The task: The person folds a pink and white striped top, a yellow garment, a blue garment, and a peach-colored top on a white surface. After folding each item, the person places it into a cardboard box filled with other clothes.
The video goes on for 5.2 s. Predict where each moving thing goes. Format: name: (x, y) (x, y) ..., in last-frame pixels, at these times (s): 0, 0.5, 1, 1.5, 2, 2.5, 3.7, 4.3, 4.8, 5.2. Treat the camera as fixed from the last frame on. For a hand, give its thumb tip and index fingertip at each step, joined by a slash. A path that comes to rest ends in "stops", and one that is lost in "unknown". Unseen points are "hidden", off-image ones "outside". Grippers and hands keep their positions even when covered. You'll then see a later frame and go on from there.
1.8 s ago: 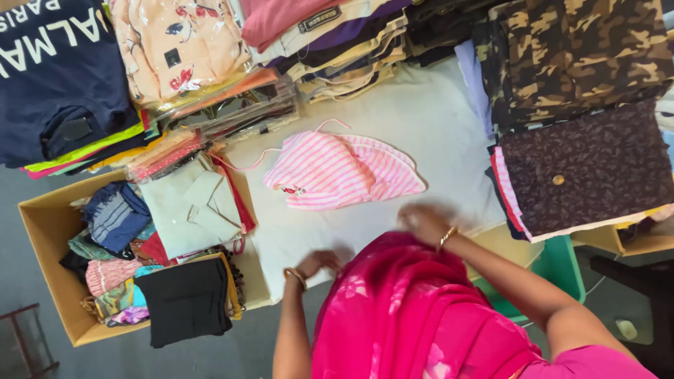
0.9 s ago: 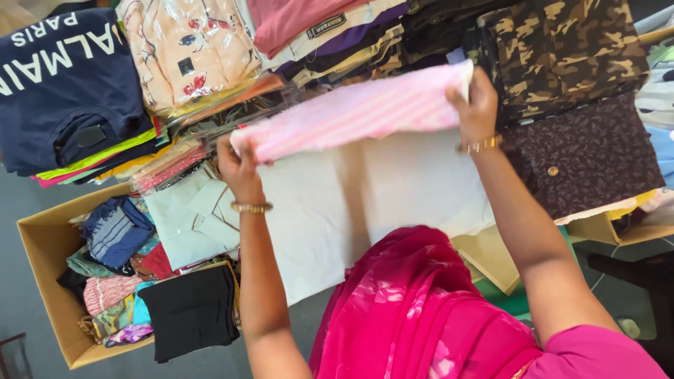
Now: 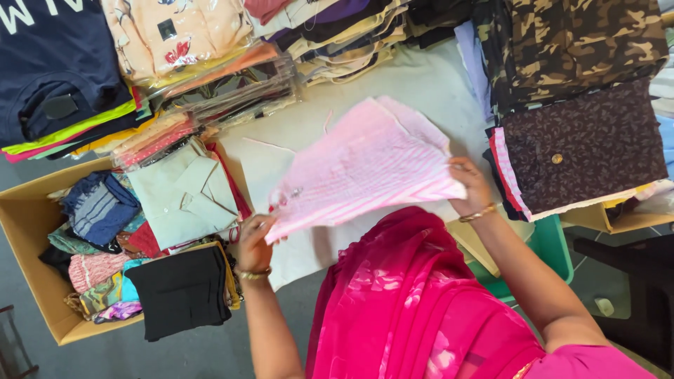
pink and white striped top: (363, 168) (344, 151) (335, 142) (339, 148) (346, 142) (339, 146) (338, 142) (345, 156) stops
left hand: (268, 223)/(275, 221) (228, 166)/(247, 156) (288, 188)/(273, 190) (304, 212)/(302, 210) (316, 162)/(319, 143) (309, 196)/(312, 189) (282, 192)/(289, 185) (316, 183)/(315, 166) (363, 149)/(369, 138) (372, 161)/(373, 141)
right hand: (451, 172)/(452, 162) (431, 88)/(431, 72) (389, 213)/(387, 199) (397, 194)/(393, 190) (399, 215)/(391, 197) (414, 178)/(404, 170) (403, 152)/(406, 140) (398, 176)/(384, 163) (398, 198)/(384, 184) (399, 196)/(389, 179)

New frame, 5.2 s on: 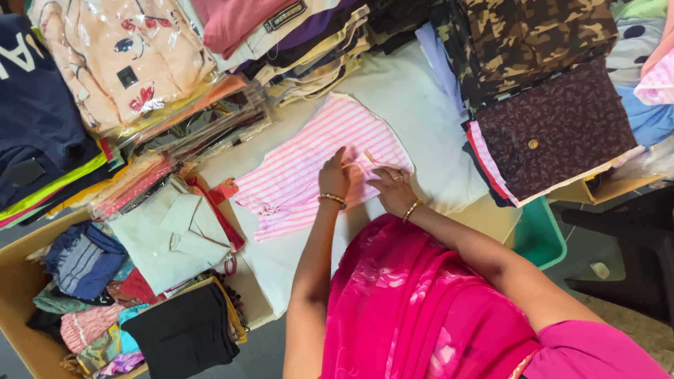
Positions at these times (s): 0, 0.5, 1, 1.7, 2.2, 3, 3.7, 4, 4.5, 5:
pink and white striped top: (319, 168) (313, 173) (303, 173) (314, 187) (322, 192) (305, 188) (312, 181) (307, 181) (308, 182) (299, 184)
left hand: (348, 166)/(345, 147) (359, 184)/(358, 156) (363, 204)/(358, 179) (359, 277)/(364, 267) (292, 221)/(291, 219) (235, 196)/(227, 189) (300, 183)/(289, 163) (349, 184)/(338, 160) (368, 190)/(362, 161) (336, 200)/(336, 190)
right hand: (381, 197)/(367, 182) (383, 193)/(370, 176) (336, 109)/(317, 99) (374, 186)/(367, 185) (375, 191)/(356, 184) (364, 159)/(381, 130) (348, 157)/(340, 138) (364, 158)/(366, 130) (372, 151)/(375, 125) (352, 177)/(338, 167)

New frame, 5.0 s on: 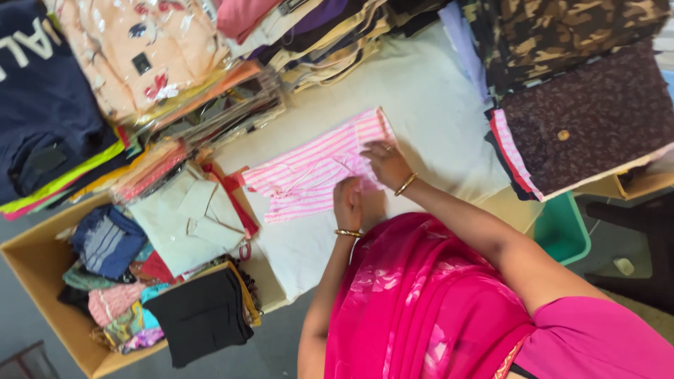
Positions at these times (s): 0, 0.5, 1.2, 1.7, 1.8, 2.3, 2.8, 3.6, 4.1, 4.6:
pink and white striped top: (318, 171) (320, 170) (329, 161) (332, 161) (329, 162) (323, 163) (334, 168) (308, 184) (294, 200) (290, 197)
left hand: (355, 187)/(356, 177) (315, 216)/(309, 206) (311, 223)/(307, 207) (324, 204)/(320, 190) (323, 203)/(317, 190) (331, 199)/(328, 181) (389, 152)/(384, 136) (341, 206)/(324, 211) (312, 223)/(310, 223) (298, 222)/(298, 223)
right hand: (371, 164)/(358, 154) (374, 152)/(382, 118) (390, 136)/(390, 100) (367, 174)/(361, 145) (364, 176)/(358, 148) (364, 168)/(357, 150) (393, 149)/(403, 122) (299, 162)/(282, 138) (265, 180)/(254, 179) (257, 180)/(249, 180)

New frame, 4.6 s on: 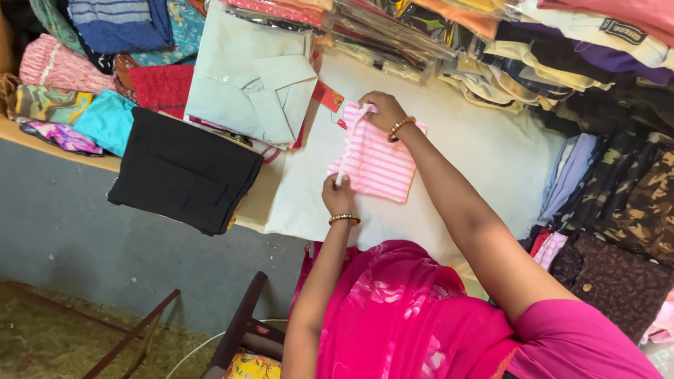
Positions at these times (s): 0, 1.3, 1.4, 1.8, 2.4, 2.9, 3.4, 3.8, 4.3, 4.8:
pink and white striped top: (376, 156) (334, 105) (304, 80) (286, 79) (281, 77) (280, 72) (292, 59) stops
left hand: (346, 176)/(343, 176) (302, 145)/(294, 135) (280, 134)/(274, 126) (317, 137)/(317, 127) (234, 79)/(223, 63) (254, 66)/(231, 42) (309, 90)/(281, 67) (387, 212)/(384, 187) (440, 228)/(450, 212) (443, 230)/(449, 213)
right hand: (365, 114)/(361, 106) (367, 58)/(356, 45) (343, 35)/(331, 24) (325, 73)/(317, 58) (324, 63)/(317, 38) (309, 64)/(303, 35) (353, 116)/(354, 83) (449, 210)/(457, 188) (648, 328)/(652, 322) (605, 329)/(615, 333)

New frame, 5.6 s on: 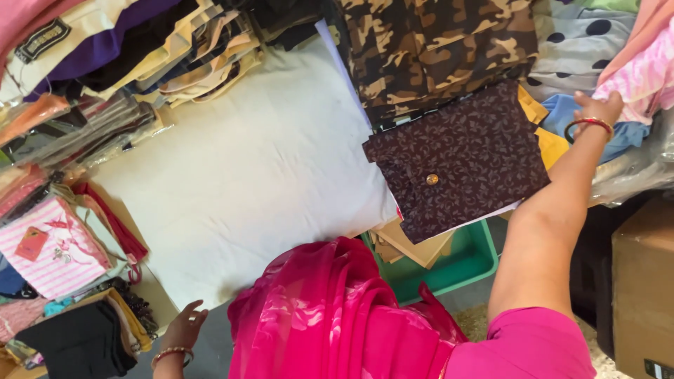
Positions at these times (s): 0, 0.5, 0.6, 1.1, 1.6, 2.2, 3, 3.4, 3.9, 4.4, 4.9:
pink and white striped top: (642, 78) outside outside (285, 353) (184, 265) (206, 284) (169, 331) outside (224, 247) (226, 218) (226, 218)
left hand: (207, 310)/(201, 300) (235, 294)/(229, 279) (236, 295)/(230, 279) (200, 270)/(204, 248) (185, 260)/(155, 258) (193, 277)/(190, 262) (75, 377)/outside outside (132, 265)/(107, 255) (228, 256)/(203, 249) (205, 268)/(180, 256)
right hand: (575, 96)/(607, 90) (669, 106)/outside outside (247, 272)/(237, 262) (284, 259)/(285, 249) (237, 237)/(229, 222) (284, 243)/(280, 235) (319, 327)/(318, 326) (266, 185)/(262, 158) (324, 259)/(314, 237) (318, 252)/(310, 243)

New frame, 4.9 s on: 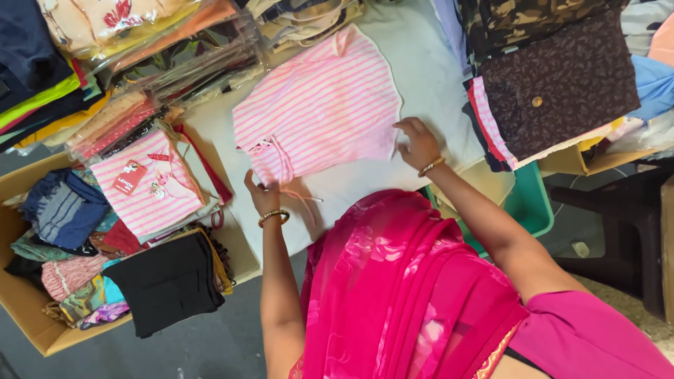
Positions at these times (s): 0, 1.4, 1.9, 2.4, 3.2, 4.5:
pink and white striped top: (318, 108) (324, 109) (323, 109) (322, 127) (317, 126) (320, 135)
left hand: (276, 184)/(251, 172) (312, 189)/(309, 165) (295, 178)/(295, 171) (289, 182)/(289, 177) (351, 170)/(351, 145) (316, 155)/(305, 137)
right hand: (401, 143)/(395, 132) (385, 154)/(378, 149) (394, 138)/(389, 134) (370, 122)/(370, 110) (365, 161)/(356, 141) (364, 144)/(359, 130)

